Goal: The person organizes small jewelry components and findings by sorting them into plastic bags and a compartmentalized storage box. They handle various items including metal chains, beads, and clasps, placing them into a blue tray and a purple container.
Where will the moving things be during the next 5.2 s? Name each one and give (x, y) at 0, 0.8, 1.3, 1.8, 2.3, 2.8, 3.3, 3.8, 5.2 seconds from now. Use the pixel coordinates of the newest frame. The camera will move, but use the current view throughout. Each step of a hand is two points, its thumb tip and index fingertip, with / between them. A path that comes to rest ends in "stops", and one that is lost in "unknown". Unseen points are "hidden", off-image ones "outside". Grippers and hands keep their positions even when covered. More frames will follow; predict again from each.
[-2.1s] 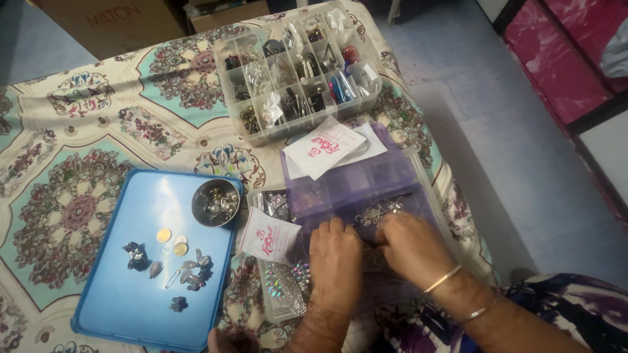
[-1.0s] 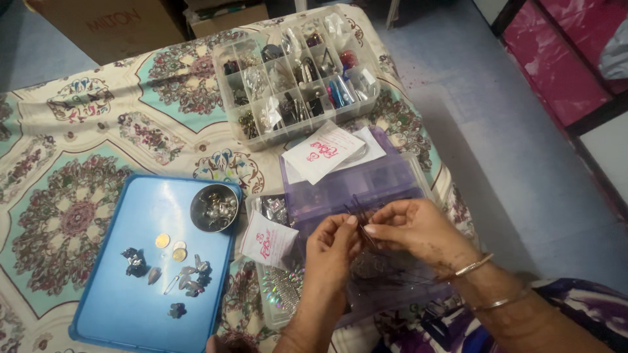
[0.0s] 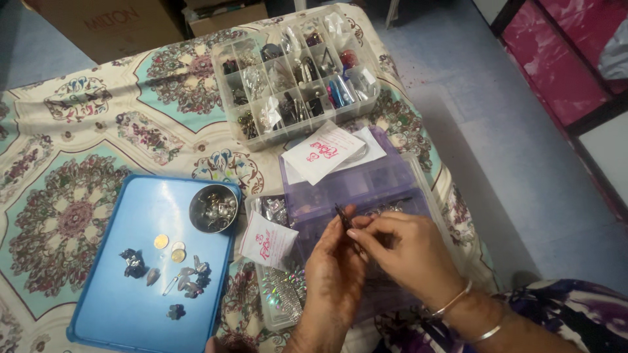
bunch of black hairpins: (347, 224) hidden hidden (460, 189) (441, 185) (435, 199) (379, 214) hidden (437, 189)
left hand: (336, 223)/(351, 209) (401, 219)/(392, 191) (421, 229)/(387, 187) (384, 267)/(400, 253) (389, 287)/(397, 278) (378, 255)/(371, 249) (381, 223)/(372, 221) (360, 235)/(358, 233) (371, 248)/(370, 241)
right hand: (354, 233)/(362, 230) (427, 178)/(380, 188) (420, 185)/(416, 205) (459, 158)/(466, 181) (460, 163)/(450, 171) (437, 168)/(421, 161) (384, 194)/(364, 200) (399, 193)/(382, 190) (443, 163)/(431, 168)

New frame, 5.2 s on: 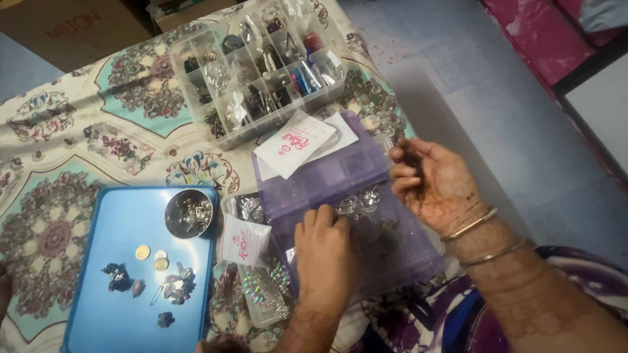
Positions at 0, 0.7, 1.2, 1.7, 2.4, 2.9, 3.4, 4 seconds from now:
bunch of black hairpins: (413, 169) (401, 180) (404, 175) (415, 155) (440, 153) hidden hidden (410, 165)
left hand: (351, 236)/(349, 229) (324, 212)/(321, 214) (313, 233)/(308, 229) (373, 182)/(364, 189) (379, 190)/(371, 196) (345, 127)/(336, 132) unknown
right hand: (417, 141)/(405, 148) (399, 155)/(390, 162) (423, 137)/(394, 151) (427, 131)/(404, 141) (465, 118)/(427, 127) unknown

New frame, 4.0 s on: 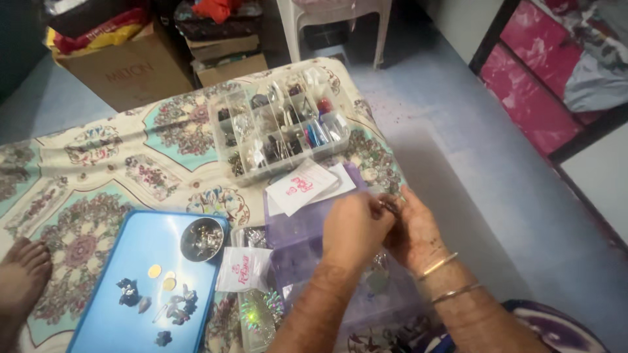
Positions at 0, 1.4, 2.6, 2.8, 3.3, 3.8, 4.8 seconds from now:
bunch of black hairpins: (390, 208) (406, 213) (378, 224) (379, 223) (348, 223) (357, 231) (143, 236)
left hand: (389, 210)/(380, 209) (368, 249)/(357, 249) (333, 288)/(324, 281) (323, 278)/(318, 270) (350, 226)/(337, 225) (365, 254)/(360, 244) (144, 251)/(144, 242)
right hand: (406, 186)/(382, 195) (419, 178)/(391, 192) (378, 194)/(364, 205) (383, 189)/(365, 204) (361, 210)/(349, 214) (361, 216)/(350, 223) (359, 201)/(336, 207)

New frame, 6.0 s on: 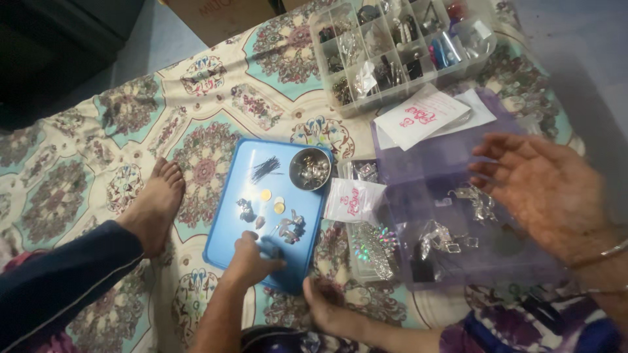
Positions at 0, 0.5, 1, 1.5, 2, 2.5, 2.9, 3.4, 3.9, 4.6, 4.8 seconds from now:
bunch of decorative pins and brooches: (290, 227) (290, 227) (290, 227) (287, 226) hidden hidden hidden hidden (280, 217) (485, 230) (495, 234)
pale pink oval pin: (259, 223) (259, 223) hidden hidden hidden hidden hidden hidden hidden (443, 225) (449, 230)
left hand: (283, 261)/(255, 236) (255, 232)/(249, 221) (259, 229)/(263, 221) (297, 230)/(281, 211) (299, 225)/(294, 219) (298, 212)/(291, 217) (296, 212)/(289, 218) (294, 209)/(288, 220) (283, 194)/(283, 207) (339, 212)/(403, 182) (288, 196)/(310, 195)
right hand: (534, 136)/(488, 142) (530, 137)/(482, 144) (524, 141)/(482, 146) (524, 144)/(480, 148) (524, 147)/(480, 149) (517, 152)/(474, 153) (526, 142)/(483, 149) (558, 123)/(504, 140) (516, 148)/(465, 167) (498, 187)/(447, 172) (505, 185)/(449, 172)

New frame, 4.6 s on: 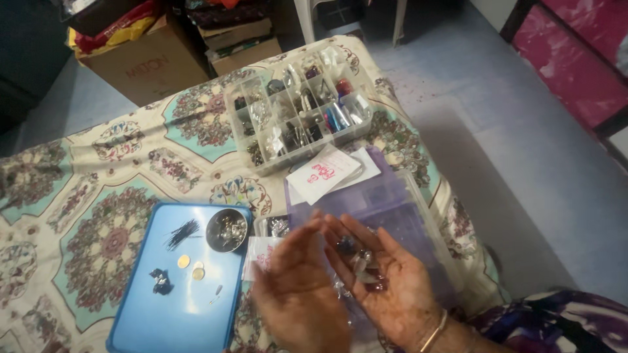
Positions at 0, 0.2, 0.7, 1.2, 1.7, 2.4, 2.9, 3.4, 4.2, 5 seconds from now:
bunch of decorative pins and brooches: (364, 268) (369, 270) (367, 262) (370, 259) (368, 263) (369, 262) (365, 269) (364, 268) (352, 289) (353, 279)
blue flower-shaped brooch: (346, 245) (350, 247) (343, 242) (345, 240) (342, 243) (343, 246) (337, 252) (338, 252) (321, 276) (326, 257)
left hand: (249, 265)/(301, 233) (208, 254)/(233, 251) (224, 294)/(218, 284) (220, 289)/(223, 286) (228, 288)/(219, 282) (229, 292)/(220, 296) (225, 289)/(217, 294) (218, 288)/(212, 288) (300, 270)/(303, 266) (322, 269)/(316, 256)
right hand: (383, 229)/(344, 220) (385, 227)/(343, 220) (386, 217)/(336, 220) (409, 208)/(338, 216) (403, 208)/(334, 220) (399, 209)/(335, 225) (391, 213)/(328, 229) (390, 214)/(329, 230) (370, 227)/(312, 252) (375, 221)/(315, 241)

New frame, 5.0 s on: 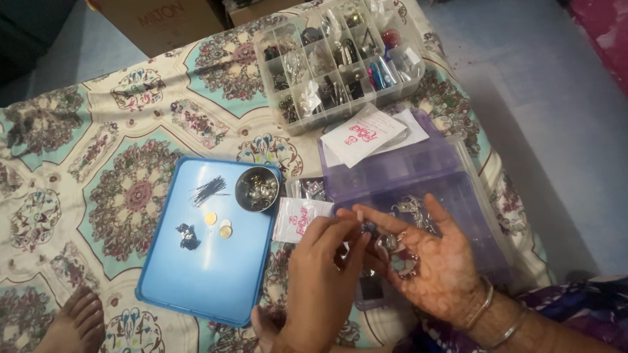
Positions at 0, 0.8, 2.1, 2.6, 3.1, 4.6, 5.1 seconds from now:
pale pink oval pin: hidden (352, 229) (359, 236) (342, 221) (363, 238) (321, 232) hidden
left hand: (366, 240)/(360, 226) (348, 239)/(347, 237) (356, 240)/(356, 240) (340, 232)/(345, 234) (359, 244)/(360, 248) (311, 240)/(315, 243) (249, 251)/(241, 250)
right hand: (430, 192)/(356, 209) (433, 190)/(356, 210) (377, 233)/(363, 232) (387, 226)/(374, 228) (391, 222)/(379, 224) (389, 223)/(378, 224) (388, 229)/(374, 234)

